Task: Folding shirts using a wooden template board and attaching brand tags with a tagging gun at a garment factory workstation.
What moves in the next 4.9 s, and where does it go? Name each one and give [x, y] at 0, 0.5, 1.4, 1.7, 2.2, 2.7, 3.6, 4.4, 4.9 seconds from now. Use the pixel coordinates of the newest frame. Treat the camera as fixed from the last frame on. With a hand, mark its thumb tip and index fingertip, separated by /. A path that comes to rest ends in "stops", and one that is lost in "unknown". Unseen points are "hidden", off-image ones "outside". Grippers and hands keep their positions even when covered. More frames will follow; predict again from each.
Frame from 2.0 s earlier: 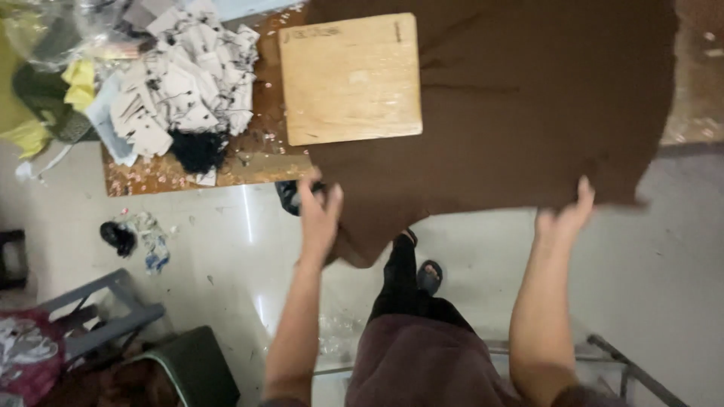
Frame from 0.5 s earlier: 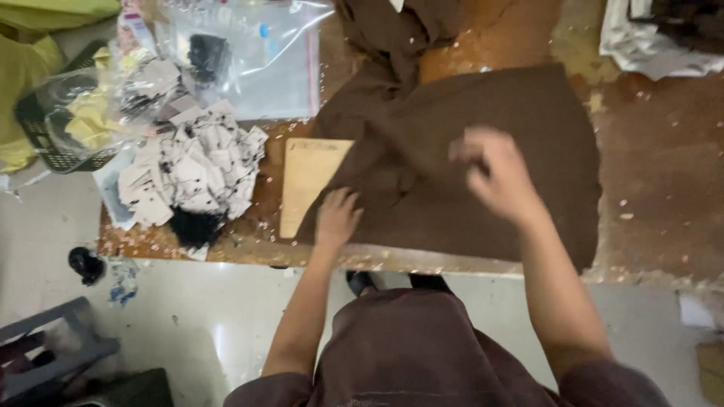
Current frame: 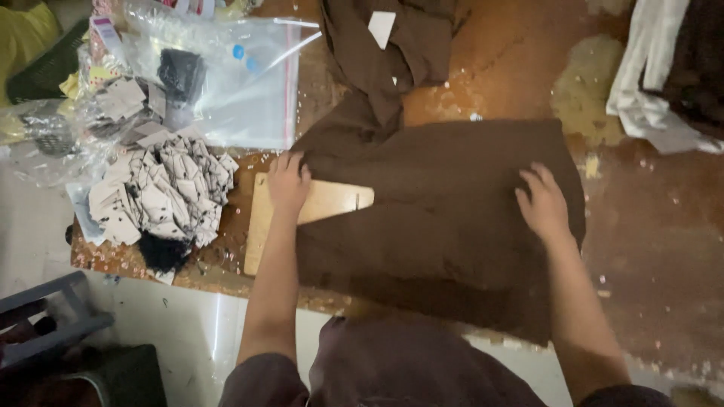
brown collared shirt: [436, 215] [415, 244] [393, 253] [398, 260] [386, 278] [399, 279] [425, 271] [408, 279] [394, 272]
left hand: [304, 170]/[300, 157] [307, 194]/[296, 180] [299, 233]/[296, 227] [294, 225]/[296, 232] [289, 258]/[300, 247] [342, 283]/[339, 264] [527, 317]/[530, 304] [511, 340]/[507, 330] [438, 319]/[440, 321]
right hand: [520, 190]/[522, 173] [517, 237]/[527, 228] [342, 144]/[348, 125] [360, 302]/[354, 296] [346, 202]/[379, 191] [350, 238]/[360, 218] [564, 284]/[573, 258] [523, 259]/[520, 243] [511, 296]/[492, 287]

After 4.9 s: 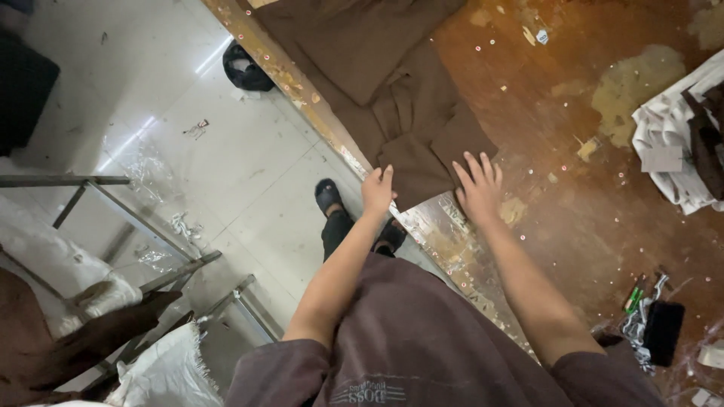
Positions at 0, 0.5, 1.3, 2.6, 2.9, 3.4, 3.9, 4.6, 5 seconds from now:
brown collared shirt: [385, 96] [356, 28] outside [368, 46] [370, 38] [332, 6] stops
wooden folding board: outside outside outside [445, 137] [513, 159] [522, 151] stops
left hand: [385, 169]/[384, 176] [323, 45]/[327, 47] outside [333, 97]/[315, 95] [335, 90]/[327, 102] [273, 22]/[266, 27] outside outside outside
right hand: [461, 188]/[455, 166] outside/[355, 1] outside [462, 171]/[464, 170] [535, 181]/[566, 177] outside outside outside outside

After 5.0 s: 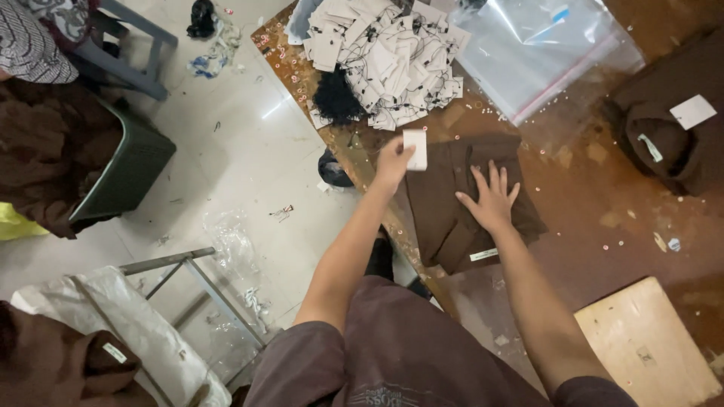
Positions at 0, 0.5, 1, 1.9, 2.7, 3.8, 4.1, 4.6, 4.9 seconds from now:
white paper hang tag: [415, 149] [399, 109] [400, 96] [394, 52] [411, 151] [494, 274] [495, 258] [480, 215] [481, 232]
white paper hang tag: hidden hidden [447, 83] [450, 110] stops
left hand: [413, 143]/[409, 136] [389, 107]/[387, 101] [385, 87]/[389, 83] [400, 55]/[395, 48] [407, 158]/[406, 146] [491, 283]/[503, 277] [496, 266]/[504, 257] [475, 227]/[481, 225] [477, 235]/[483, 235]
right hand: [458, 190]/[473, 167] [423, 112]/[432, 107] [454, 59]/[452, 61] [417, 54]/[424, 55] [525, 148]/[526, 155] [513, 264]/[508, 267] [518, 249]/[511, 250] [501, 221]/[489, 216] [515, 220]/[512, 226]

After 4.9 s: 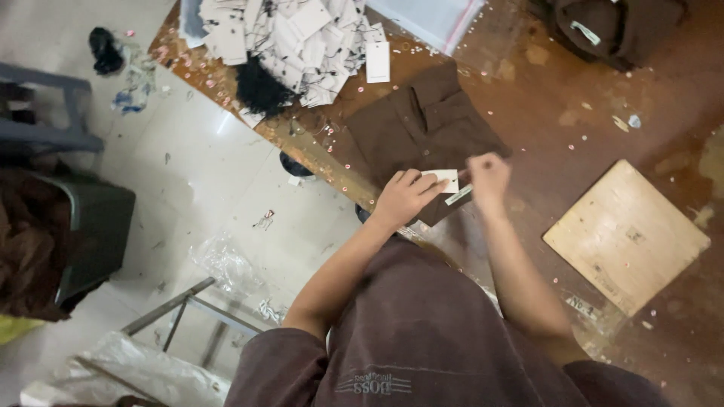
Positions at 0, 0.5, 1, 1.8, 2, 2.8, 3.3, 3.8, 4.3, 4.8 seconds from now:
white paper hang tag: [441, 181] [531, 183] [502, 198] [510, 232] [513, 234] [513, 250] [514, 260] [490, 272] stops
left hand: [436, 186]/[441, 184] [410, 130]/[407, 131] [398, 140]/[399, 136] [478, 245]/[480, 243] [482, 252]/[486, 251] [466, 215]/[464, 213] [485, 244]/[488, 226] [491, 257]/[502, 241] [492, 261]/[504, 247] [491, 254]/[488, 241]
right hand: [472, 157]/[471, 164] [584, 154]/[575, 167] [509, 173]/[507, 186] [477, 234]/[472, 234] [478, 237]/[474, 235] [493, 268]/[489, 260] [499, 266]/[496, 259] [489, 254]/[486, 249] [490, 252]/[487, 248] [494, 256]/[495, 254]

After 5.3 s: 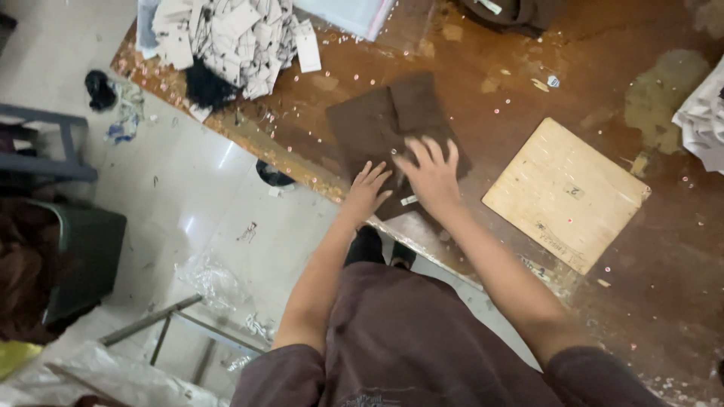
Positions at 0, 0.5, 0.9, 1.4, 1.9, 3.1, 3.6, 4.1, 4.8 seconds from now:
brown collared shirt: [394, 138] [407, 159] [563, 165] outside outside hidden hidden hidden hidden
white paper hang tag: [406, 193] [394, 162] [556, 163] outside outside hidden hidden hidden hidden
left hand: [387, 188]/[385, 169] [401, 163]/[365, 154] [558, 170]/[545, 132] outside outside outside outside outside outside
right hand: [410, 174]/[406, 165] [438, 143]/[444, 142] [625, 165]/[635, 159] outside outside outside outside outside [351, 309]/[341, 303]

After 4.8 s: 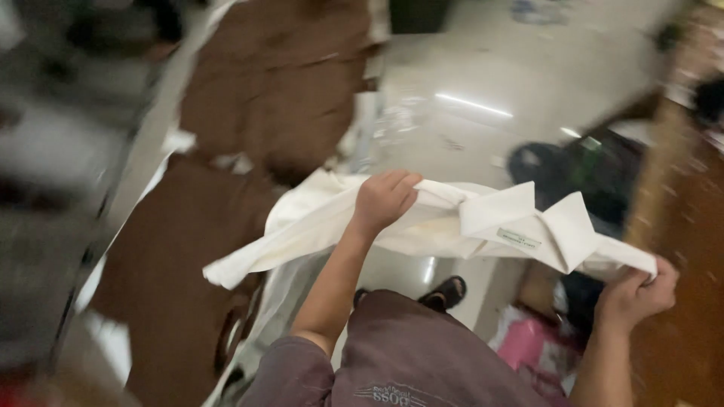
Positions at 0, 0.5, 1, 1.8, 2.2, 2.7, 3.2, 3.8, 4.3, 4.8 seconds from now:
white collared shirt: [441, 224] [581, 335] outside [702, 363] [720, 392] stops
left hand: [409, 183]/[417, 181] [690, 312]/[682, 307] [723, 287]/[699, 285] outside outside outside [720, 275]/outside outside outside [709, 182]/[696, 180]
right hand: [645, 270]/[644, 258] outside outside outside outside outside outside [698, 316]/[686, 318] [648, 350]/[661, 367] [580, 396]/[556, 390]

